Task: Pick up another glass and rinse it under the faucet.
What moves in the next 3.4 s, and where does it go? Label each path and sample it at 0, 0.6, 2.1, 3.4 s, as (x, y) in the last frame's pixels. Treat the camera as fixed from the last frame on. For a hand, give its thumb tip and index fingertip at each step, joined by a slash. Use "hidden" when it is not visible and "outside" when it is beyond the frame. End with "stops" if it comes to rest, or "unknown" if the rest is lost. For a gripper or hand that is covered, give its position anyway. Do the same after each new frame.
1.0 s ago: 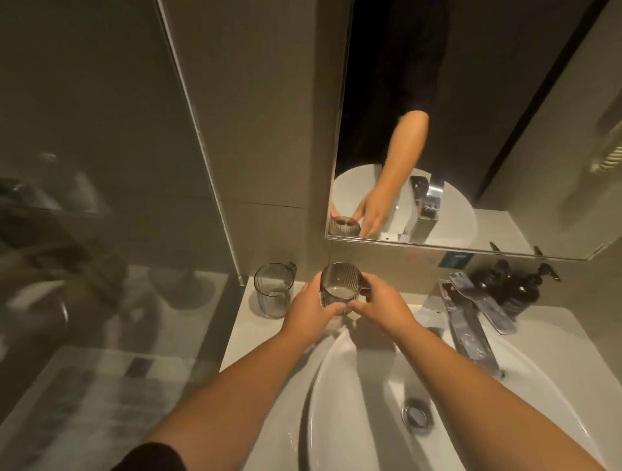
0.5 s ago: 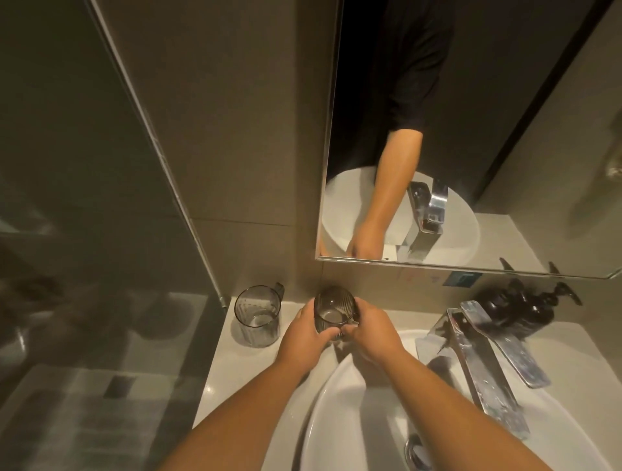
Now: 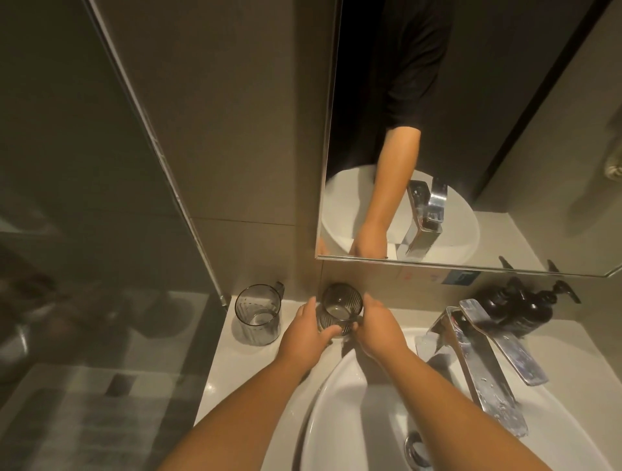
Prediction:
smoky glass mug with handle: (259, 314) (259, 314) (277, 305) (283, 303)
left hand: (338, 325)/(316, 296) (251, 326)/(240, 317) (255, 305)/(264, 299) (260, 303)/(271, 299)
right hand: (358, 325)/(359, 307) (285, 321)/(288, 297) (278, 325)/(296, 298) (285, 319)/(301, 302)

